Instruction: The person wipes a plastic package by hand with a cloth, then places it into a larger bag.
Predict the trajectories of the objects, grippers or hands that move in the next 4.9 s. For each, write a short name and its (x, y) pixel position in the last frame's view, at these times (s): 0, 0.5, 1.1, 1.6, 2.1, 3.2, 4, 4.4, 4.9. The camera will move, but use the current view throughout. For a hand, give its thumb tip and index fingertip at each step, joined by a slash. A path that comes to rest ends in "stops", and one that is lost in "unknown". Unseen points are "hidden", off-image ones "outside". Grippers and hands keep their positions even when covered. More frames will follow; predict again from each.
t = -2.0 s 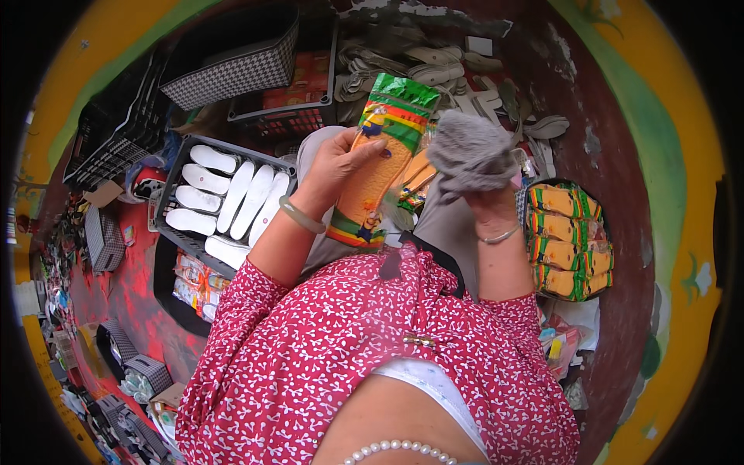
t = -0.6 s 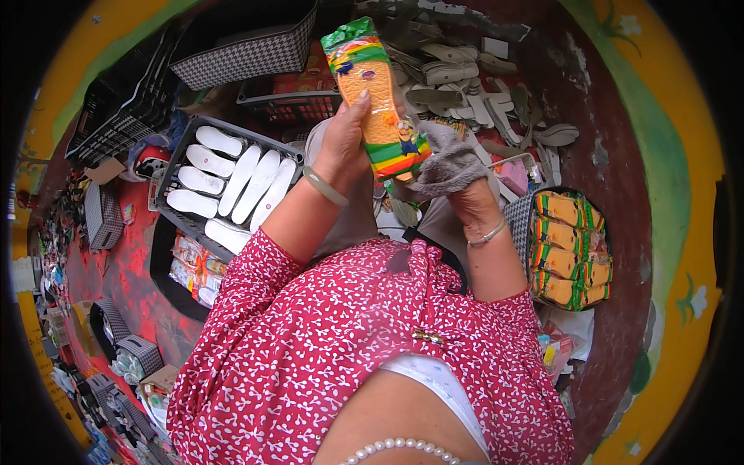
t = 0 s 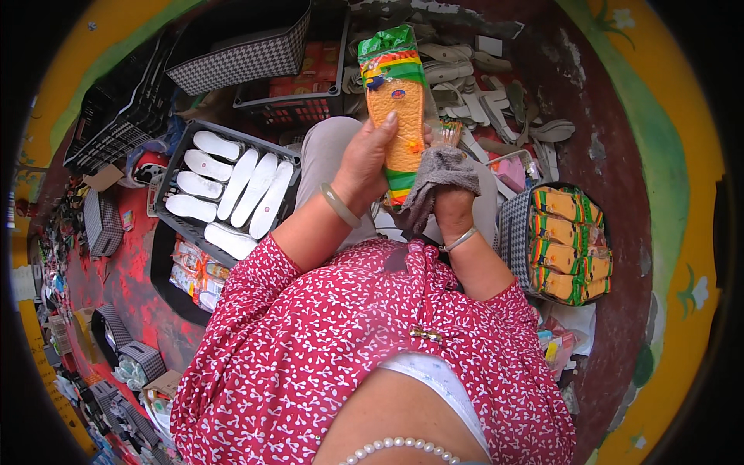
orange insole package with green top: (399, 116) (351, 96) (363, 97) (340, 92) (369, 100) (422, 148) (473, 214) (599, 245) (585, 253)
gray cloth: (439, 177) (455, 174) (416, 184) (435, 187) (439, 173) (454, 167) (414, 145) (394, 136) (381, 152)
left hand: (395, 113)/(410, 109) (340, 90)/(353, 77) (362, 103)/(371, 89) (325, 90)/(339, 77) (368, 104)/(381, 91) (414, 144)/(424, 142) (462, 220)/(464, 193) (359, 95)/(380, 117) (346, 112)/(363, 130)
right hand: (426, 163)/(425, 149) (472, 152)/(463, 146) (399, 173)/(397, 170) (420, 176)/(412, 164) (429, 154)/(425, 150) (441, 161)/(426, 150) (491, 227)/(491, 228) (600, 252)/(600, 250) (591, 255)/(591, 259)

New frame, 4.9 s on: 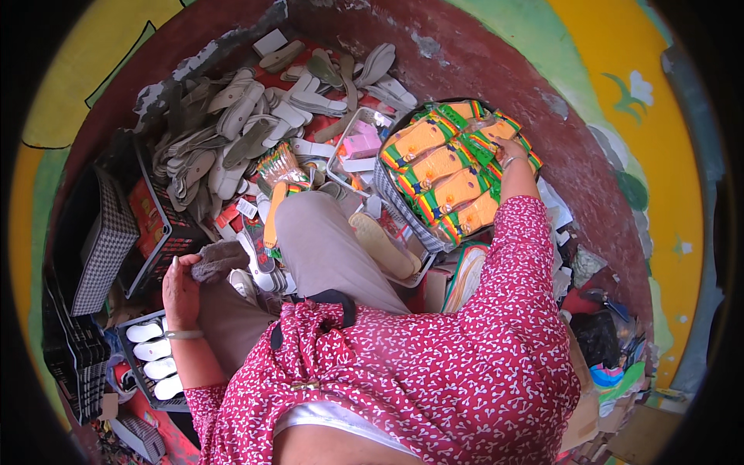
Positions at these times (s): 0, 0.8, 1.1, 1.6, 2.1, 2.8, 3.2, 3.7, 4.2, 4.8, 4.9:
gray cloth: (220, 259) (220, 272) (219, 274) (221, 270) (218, 268) (217, 268) (219, 269) (215, 264) (219, 271) (266, 242) (301, 192)
left hand: (171, 261)/(194, 258) (176, 274)/(190, 271) (174, 274)/(188, 273) (174, 269)/(189, 270) (176, 266)/(190, 268) (177, 266)/(190, 268) (177, 267)/(191, 269) (172, 261)/(187, 263) (172, 277)/(185, 261) (173, 277)/(183, 254) (153, 270)/(163, 252)
right hand: (495, 135)/(498, 138) (477, 145)/(492, 134) (488, 138)/(504, 127) (482, 146)/(496, 138) (485, 148)/(496, 140) (487, 137)/(498, 131) (486, 141)/(499, 135) (495, 138)/(507, 132) (332, 185)/(322, 143) (267, 217)/(258, 204) (317, 159)/(300, 147)

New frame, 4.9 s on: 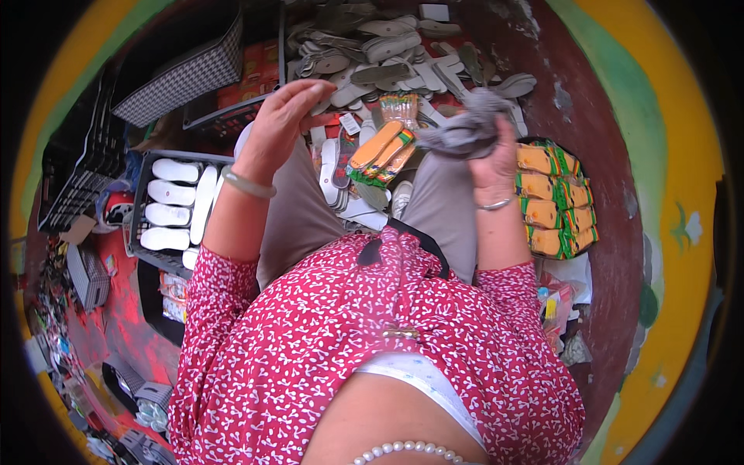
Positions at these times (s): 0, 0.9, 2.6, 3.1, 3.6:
gray cloth: (467, 128) (482, 117) (557, 194) (547, 187) (466, 156)
orange insole package with green top: (374, 145) (379, 150) (264, 90) (270, 108) (307, 125)
left hand: (313, 88)/(329, 84) (372, 167)/(359, 149) (229, 92)/(279, 72) (231, 105)/(292, 97) (269, 106)/(323, 101)
right hand: (501, 115)/(485, 100) (525, 108)/(501, 93) (606, 199)/(585, 166) (595, 187)/(569, 156) (512, 141)/(480, 119)

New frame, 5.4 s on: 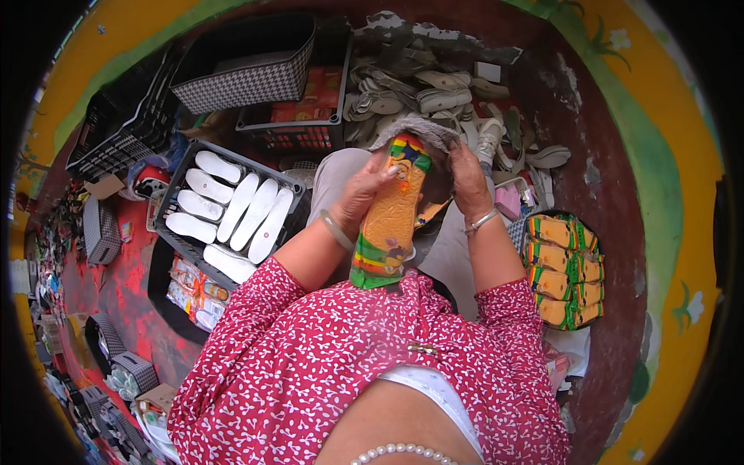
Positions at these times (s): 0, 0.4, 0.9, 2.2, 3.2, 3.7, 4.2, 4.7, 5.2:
gray cloth: (423, 137) (484, 155) (432, 168) (529, 155) (481, 179) (440, 187) (433, 197) (439, 198) (474, 202)
orange insole package with green top: (392, 212) (373, 203) (380, 212) (385, 217) (393, 226) (391, 200) (387, 210) (397, 206) (384, 194)
left hand: (402, 168)/(410, 142) (377, 158)/(391, 138) (400, 188)/(412, 155) (418, 184)/(426, 166) (423, 195)/(426, 191) (402, 145)/(412, 132) (409, 160)/(415, 148) (408, 177)/(416, 179) (387, 161)/(397, 164)
right hand: (454, 140)/(435, 131) (524, 149)/(497, 130) (432, 169)/(429, 133) (556, 148)/(539, 120) (518, 145)/(498, 155) (477, 153)/(442, 138) (429, 171)/(426, 169) (445, 160)/(442, 161) (481, 173)/(471, 167)

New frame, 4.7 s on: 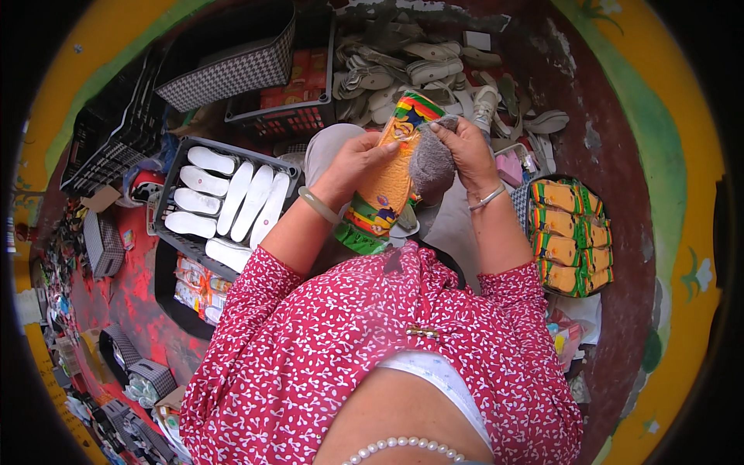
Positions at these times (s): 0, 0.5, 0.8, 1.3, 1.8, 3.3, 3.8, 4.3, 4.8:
gray cloth: (431, 163) (468, 165) (449, 169) (403, 183) (440, 189) (390, 198) (397, 204) (416, 170) (436, 159)
orange insole package with green top: (387, 174) (372, 163) (380, 156) (381, 166) (290, 117) (354, 127) (333, 122) (309, 93) (398, 107)
left hand: (396, 144)/(405, 145) (372, 129)/(383, 131) (378, 124)/(388, 124) (389, 139)/(391, 139) (281, 90)/(299, 85) (334, 96)/(346, 94) (293, 91)/(304, 89) (271, 84)/(274, 73) (352, 106)/(344, 92)
right hand: (434, 123)/(431, 124) (473, 134)/(463, 129) (472, 134)/(434, 119) (413, 155)/(406, 144) (451, 167)/(445, 156) (383, 188)/(372, 179) (389, 203)/(378, 190) (454, 132)/(410, 130) (456, 127)/(457, 119)

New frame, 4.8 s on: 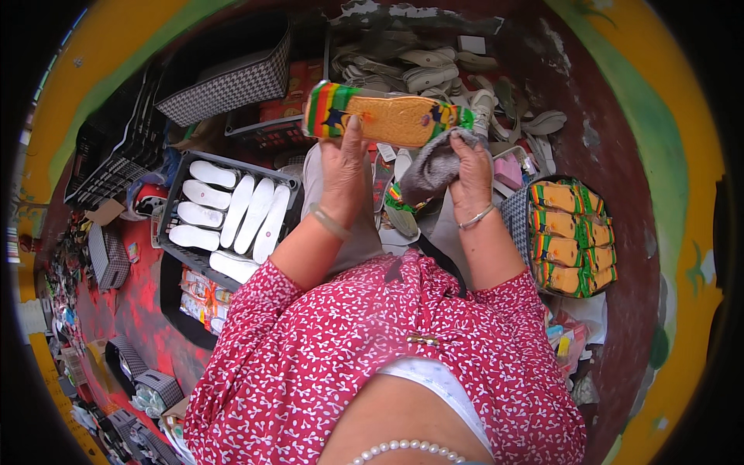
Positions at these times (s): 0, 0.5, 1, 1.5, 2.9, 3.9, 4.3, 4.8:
gray cloth: (432, 167) (447, 175) (484, 158) (444, 179) (460, 161) (393, 141) (409, 142) (416, 153)
orange insole package with green top: (392, 119) (384, 190) (379, 208) (379, 168) (377, 172) (398, 190) (395, 194) (400, 195)
left hand: (347, 120)/(339, 105) (421, 171)/(420, 132) (402, 188)/(409, 170) (386, 138)/(392, 121) (381, 141)/(385, 129) (412, 149)/(420, 135) (419, 152)/(432, 134) (427, 166)/(439, 141)
right hand: (451, 135)/(452, 126) (441, 146)/(440, 132) (504, 126)/(505, 122) (475, 146)/(452, 117) (491, 117)/(484, 113) (415, 148)/(411, 135) (435, 142)/(442, 125) (440, 145)/(446, 108)

